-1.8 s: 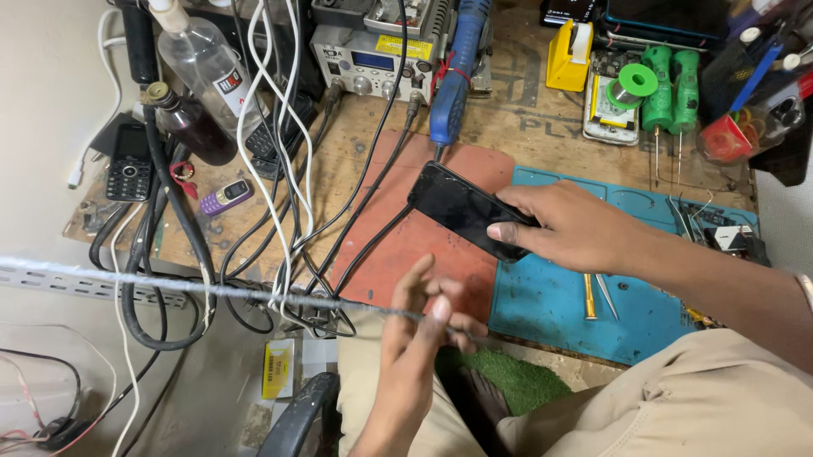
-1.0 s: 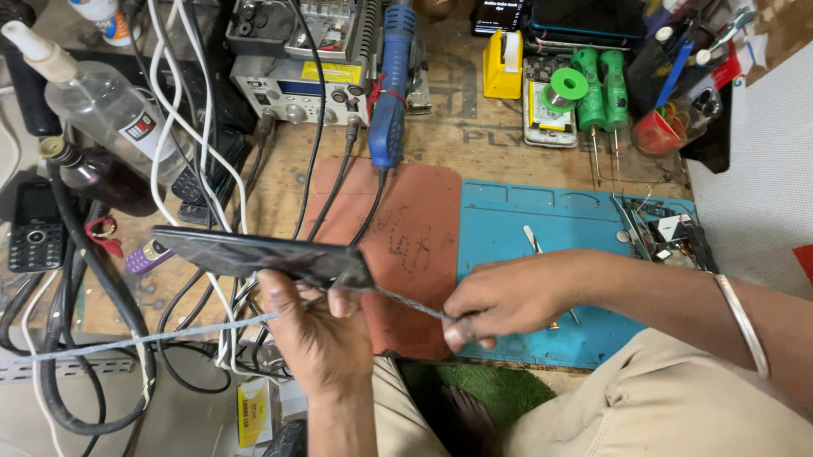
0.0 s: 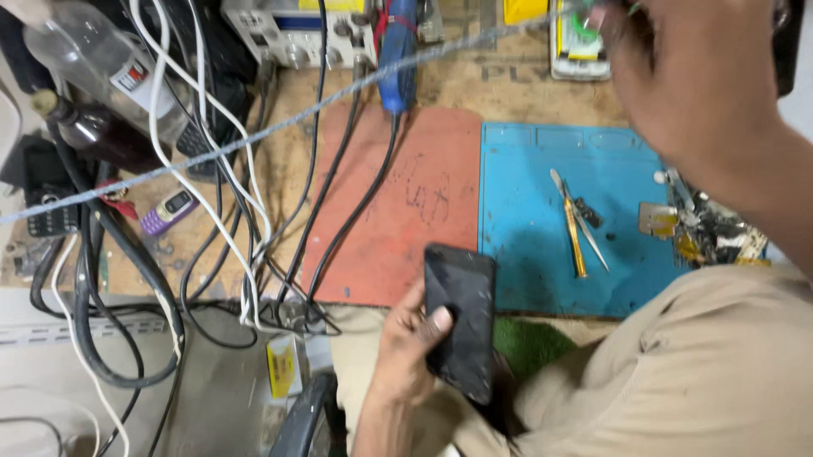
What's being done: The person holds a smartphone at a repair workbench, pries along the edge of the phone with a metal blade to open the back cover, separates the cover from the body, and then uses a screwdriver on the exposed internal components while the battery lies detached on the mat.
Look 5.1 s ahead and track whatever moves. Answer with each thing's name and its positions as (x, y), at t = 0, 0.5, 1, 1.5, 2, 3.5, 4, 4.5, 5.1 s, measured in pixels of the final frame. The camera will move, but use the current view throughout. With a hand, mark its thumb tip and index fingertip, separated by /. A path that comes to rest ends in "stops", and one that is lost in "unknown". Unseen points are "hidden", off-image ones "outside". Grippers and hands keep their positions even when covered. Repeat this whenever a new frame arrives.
black smartphone: (460, 320) (445, 232) (429, 250) (428, 238) (430, 245) (384, 223) (387, 226) (385, 224) (381, 230)
blue-grey cord with ejector pin: (299, 117) (321, 297) (282, 347) (256, 292) (255, 304) (246, 304) (243, 303) (269, 283) (248, 303)
left hand: (448, 306)/(447, 260) (445, 220)/(437, 196) (432, 251)/(417, 208) (430, 233)/(414, 201) (439, 243)/(411, 203) (395, 219)/(354, 182) (397, 223)/(359, 187) (395, 225)/(354, 187) (383, 228)/(349, 192)
right hand: (609, 26)/(622, 24) (625, 250)/(607, 197) (521, 289)/(537, 263) (484, 273)/(500, 244) (492, 276)/(503, 249) (443, 225)/(443, 201) (443, 241)/(446, 220) (488, 217)/(491, 198) (450, 256)/(456, 233)

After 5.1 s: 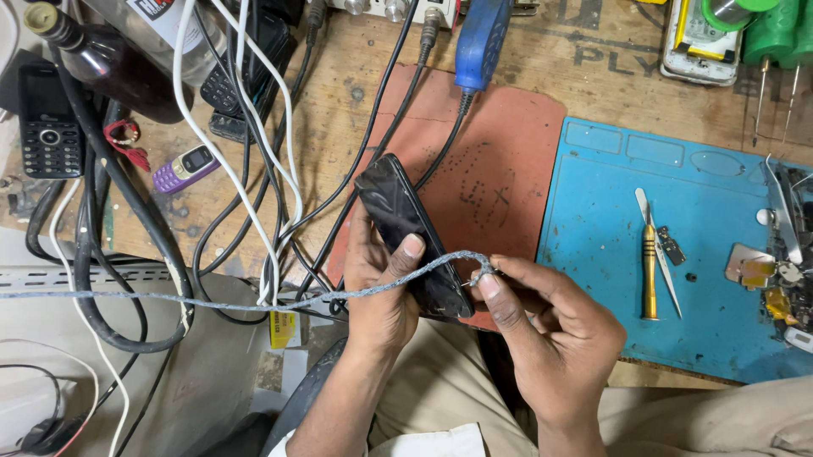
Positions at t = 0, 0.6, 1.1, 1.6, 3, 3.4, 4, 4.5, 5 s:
black smartphone: (413, 237) (407, 234) (424, 239) (474, 305) (462, 295) (462, 299) (459, 294) stops
left hand: (419, 240)/(381, 183) (422, 239)/(368, 186) (436, 254)/(393, 206) (477, 346)/(467, 336) (464, 327)/(470, 323) (463, 331)/(469, 327) (463, 333)/(468, 325) (463, 326)/(464, 318) (463, 334)/(465, 321)
right hand: (491, 287)/(502, 261) (479, 284)/(487, 261) (342, 406)/(335, 387) (554, 261)/(534, 240) (510, 264)/(508, 243) (520, 263)/(515, 244) (534, 262)/(519, 239) (516, 267)/(512, 238) (504, 271)/(502, 236)

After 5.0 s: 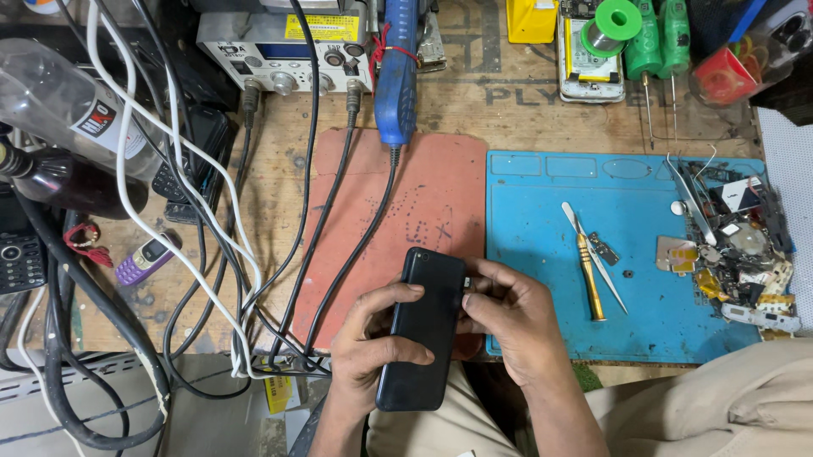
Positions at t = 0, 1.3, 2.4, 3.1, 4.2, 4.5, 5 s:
black smartphone: (422, 329) (419, 333) (415, 323) (417, 327) (417, 326) (413, 324) (399, 321)
small SIM card tray: (467, 282) (455, 280) (450, 279) (454, 286) (455, 285) (502, 236) (521, 162)
left hand: (432, 369)/(432, 355) (434, 308)/(405, 248) (423, 296)/(384, 243) (427, 301)/(391, 244) (426, 299)/(388, 244) (422, 296)/(381, 240) (397, 290)/(391, 270)
right hand: (466, 298)/(460, 265) (461, 294)/(481, 246) (468, 279)/(462, 265) (469, 286)/(466, 268) (474, 282)/(471, 264) (520, 239)/(524, 223) (535, 160)/(541, 153)

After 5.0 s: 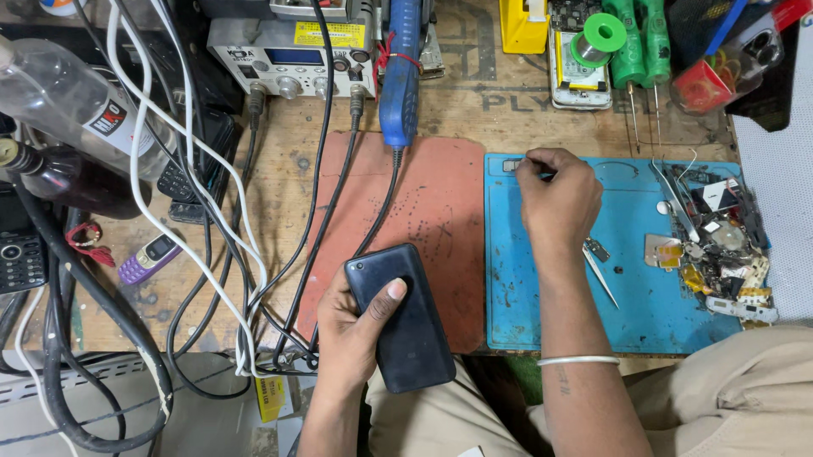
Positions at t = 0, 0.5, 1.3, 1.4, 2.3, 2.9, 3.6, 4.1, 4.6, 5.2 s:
black smartphone: (400, 317) (389, 338) (371, 287) (371, 284) (371, 281) (371, 280) (375, 274) (380, 274) (397, 282) (402, 286)
left hand: (398, 287)/(392, 268) (403, 293)/(372, 227) (381, 297)/(322, 237) (384, 295)/(319, 235) (394, 292)/(316, 235) (395, 292)/(319, 234) (401, 288)/(325, 231) (408, 289)/(332, 228) (423, 298)/(352, 225) (424, 298)/(362, 223)
right hand: (527, 163)/(533, 157) (434, 307)/(406, 280) (413, 334)/(407, 304) (418, 332)/(411, 304) (425, 328)/(415, 305) (427, 324)/(417, 302) (430, 322)/(425, 300) (435, 321)/(430, 297) (439, 314)/(441, 275) (435, 312)/(440, 279)

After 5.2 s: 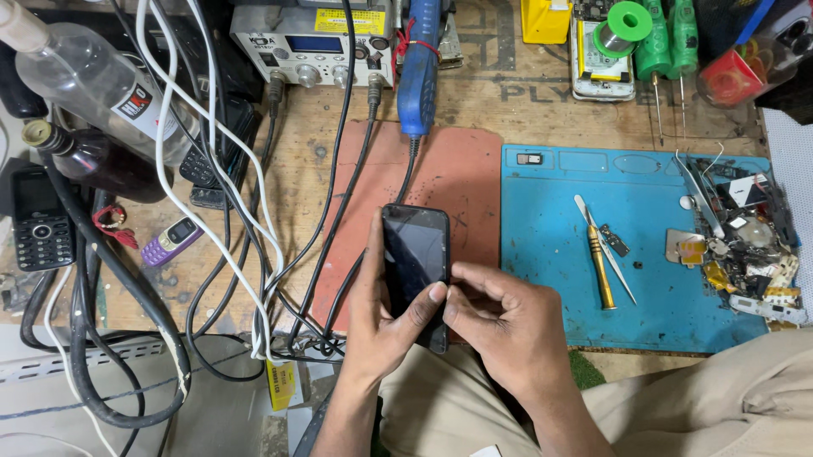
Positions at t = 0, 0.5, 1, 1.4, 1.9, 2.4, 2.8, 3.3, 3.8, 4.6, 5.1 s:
black smartphone: (417, 275) (445, 285) (458, 314) (447, 297) (446, 294) (431, 302) (434, 322) (427, 300) (425, 299) (435, 306) (434, 317)
left hand: (439, 287)/(379, 211) (464, 334)/(419, 223) (485, 378)/(452, 253) (480, 349)/(425, 233) (480, 345)/(416, 238) (456, 340)/(401, 239) (459, 363)/(422, 250) (452, 334)/(397, 236) (447, 331)/(392, 237) (459, 342)/(414, 242) (459, 358)/(419, 249)
right hand: (449, 303)/(455, 270) (482, 282)/(487, 236) (496, 271)/(483, 259) (497, 292)/(492, 249) (485, 295)/(485, 249) (469, 301)/(465, 258) (471, 286)/(457, 268) (472, 303)/(458, 256) (467, 302)/(460, 251) (487, 302)/(475, 277) (472, 273)/(455, 254)

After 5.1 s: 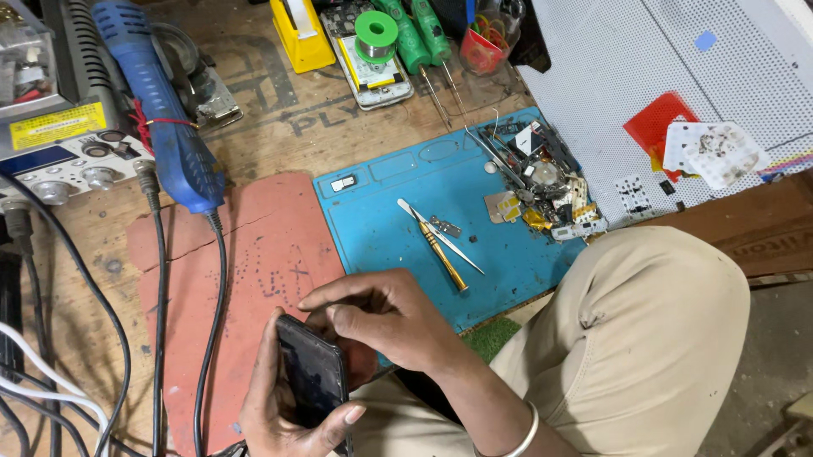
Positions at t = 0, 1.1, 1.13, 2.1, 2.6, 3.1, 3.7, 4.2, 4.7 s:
black smartphone: (314, 377) (320, 362) (323, 361) (299, 350) (307, 349) (323, 356) (268, 346) (369, 311) (361, 334)
left hand: (352, 405)/(278, 313) (364, 394)/(287, 309) (363, 395)/(288, 309) (336, 362)/(242, 303) (350, 377)/(254, 302) (357, 376)/(274, 305) (288, 348)/(245, 319) (307, 360)/(330, 352) (324, 346)/(315, 318)
right hand: (332, 316)/(311, 305) (329, 318)/(311, 304) (329, 317)/(312, 303) (330, 337)/(324, 294) (342, 338)/(329, 293) (370, 334)/(355, 309) (331, 369)/(318, 330) (383, 268)/(383, 232) (342, 291)/(336, 264)

